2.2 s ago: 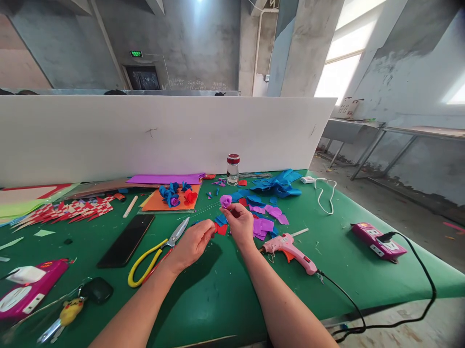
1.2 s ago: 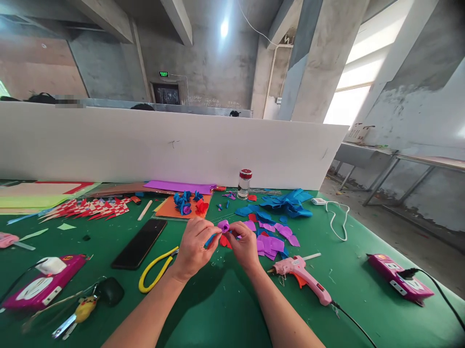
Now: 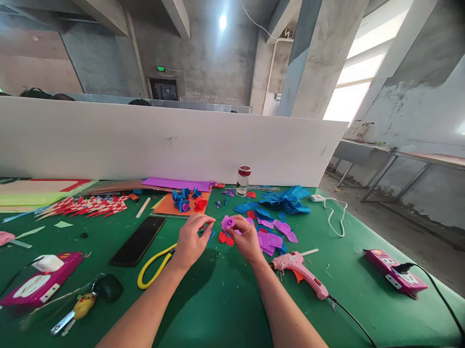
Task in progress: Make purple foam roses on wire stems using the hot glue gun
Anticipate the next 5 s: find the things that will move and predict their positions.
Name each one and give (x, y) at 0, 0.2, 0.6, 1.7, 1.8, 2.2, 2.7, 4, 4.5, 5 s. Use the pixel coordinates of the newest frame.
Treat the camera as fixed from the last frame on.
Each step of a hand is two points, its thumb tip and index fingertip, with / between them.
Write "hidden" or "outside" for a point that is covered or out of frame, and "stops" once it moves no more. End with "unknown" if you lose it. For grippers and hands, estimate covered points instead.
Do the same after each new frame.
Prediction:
purple rose on wire stem: (227, 223) (224, 227) (221, 223) (222, 224) (223, 225) (224, 226) (227, 234) (223, 225) (226, 228) (226, 226)
left hand: (213, 225)/(218, 222) (221, 233)/(225, 227) (222, 229)/(222, 223) (219, 227)/(221, 228) (217, 227)/(220, 227) (218, 228)/(222, 227) (221, 233)/(226, 234) (218, 229)/(221, 228) (220, 232)/(224, 232) (220, 231)/(225, 230)
right hand: (225, 227)/(222, 226) (223, 230)/(217, 228) (223, 229)/(217, 222) (238, 218)/(231, 218) (234, 219)/(228, 220) (231, 221)/(225, 226) (227, 225)/(228, 235) (229, 224)/(227, 224) (230, 221)/(227, 229) (236, 218)/(229, 224)

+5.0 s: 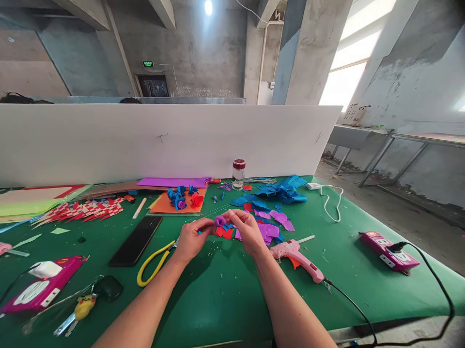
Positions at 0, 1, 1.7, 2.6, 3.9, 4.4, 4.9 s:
purple rose on wire stem: (220, 221) (217, 217) (205, 211) (209, 216) (190, 221) (201, 223) (205, 222)
left hand: (215, 227)/(219, 225) (215, 225)/(217, 223) (214, 223)/(210, 223) (211, 221)/(209, 223) (217, 224)/(217, 222) (220, 227)/(221, 227) (226, 234)/(228, 231)
right hand: (228, 212)/(222, 219) (222, 217)/(223, 219) (216, 220)/(215, 221) (228, 214)/(227, 212) (252, 228)/(251, 230) (257, 225)/(254, 227) (236, 229)/(238, 233)

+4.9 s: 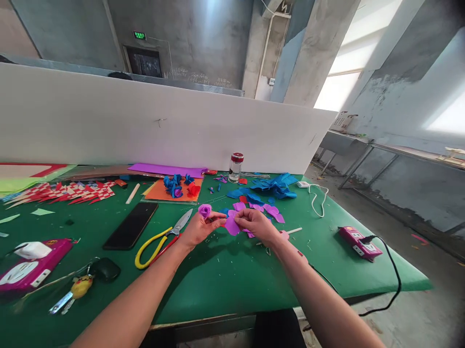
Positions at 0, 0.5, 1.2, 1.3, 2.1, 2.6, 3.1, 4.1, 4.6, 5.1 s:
purple rose on wire stem: (205, 210) (206, 211) (203, 210) (203, 210) (201, 206) (203, 209) (200, 207) (201, 208) (203, 207) (191, 201)
purple petal: (232, 224) (227, 219) (223, 228) (223, 229) (226, 231) (226, 228) (226, 227) (227, 229) (225, 231) (220, 220)
left hand: (226, 222)/(227, 219) (225, 225)/(225, 225) (223, 222)/(222, 221) (222, 222)/(222, 222) (225, 226)/(224, 226) (226, 228)/(225, 227) (227, 228)/(224, 226) (226, 230)/(224, 227) (226, 228)/(224, 227) (220, 216)/(217, 217)
right hand: (235, 217)/(236, 222) (227, 216)/(225, 227) (223, 230)/(222, 237) (223, 230)/(222, 235) (224, 225)/(227, 224) (229, 226)/(227, 231) (228, 227)/(226, 230) (229, 227)/(226, 232) (230, 230)/(226, 231) (249, 219)/(247, 221)

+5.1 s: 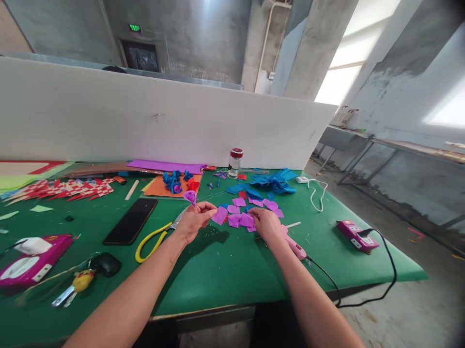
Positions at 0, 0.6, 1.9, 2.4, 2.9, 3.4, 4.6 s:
purple rose on wire stem: (190, 196) (203, 201) (221, 211) stops
purple petal: (219, 216) (221, 231) (226, 241) stops
pink hot glue gun: (290, 243) (290, 243) (285, 238) (286, 230) (254, 238) stops
left hand: (219, 211)/(216, 212) (226, 224)/(225, 223) (226, 237)/(222, 238) stops
right hand: (249, 215)/(246, 216) (224, 228)/(225, 232) (292, 244)/(291, 245) (286, 238)/(284, 236) (258, 247)/(255, 241) (257, 248)/(252, 231) (257, 248)/(251, 231)

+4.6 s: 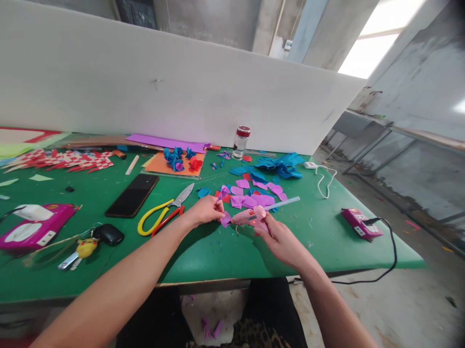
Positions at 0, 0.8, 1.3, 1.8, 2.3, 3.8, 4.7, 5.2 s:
pink hot glue gun: (256, 217) (257, 214) (259, 215) (258, 214) (257, 214) (258, 215) (260, 214) (275, 215)
right hand: (258, 228)/(253, 212) (259, 225)/(254, 215) (260, 225)/(256, 214) (260, 225)/(256, 213) (259, 225)/(255, 212) (260, 226)/(256, 213) (261, 223)/(257, 215) (274, 219)/(271, 225)

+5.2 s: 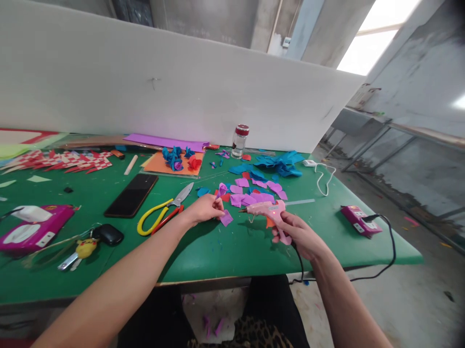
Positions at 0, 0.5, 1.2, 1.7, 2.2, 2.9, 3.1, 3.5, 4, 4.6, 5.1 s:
purple rose on wire stem: (222, 189) (212, 179) (199, 173) (196, 163) (203, 157) (203, 162) (208, 166) (211, 170) (213, 177) (215, 178) (203, 164)
purple petal: (226, 218) (227, 211) (215, 204) (221, 181) (227, 166) (218, 164) stops
pink hot glue gun: (274, 213) (287, 216) (293, 215) stops
left hand: (225, 216)/(223, 216) (227, 207)/(221, 207) (216, 199)/(214, 199) (206, 183)/(206, 183) (206, 174)/(202, 179) (211, 179)/(207, 180) (214, 181)/(209, 182) (210, 182)/(209, 183) (207, 180)/(208, 181) (205, 180)/(210, 180) (212, 181)/(210, 181)
right hand: (273, 217)/(271, 223) (290, 220)/(288, 221) (242, 201)/(238, 200) (226, 183)/(222, 190) (232, 167)/(226, 175) (224, 167)/(217, 169) (223, 167)/(214, 170) (220, 167)/(212, 170) (220, 168)/(212, 171) (223, 167)/(217, 170) (222, 168)/(214, 175)

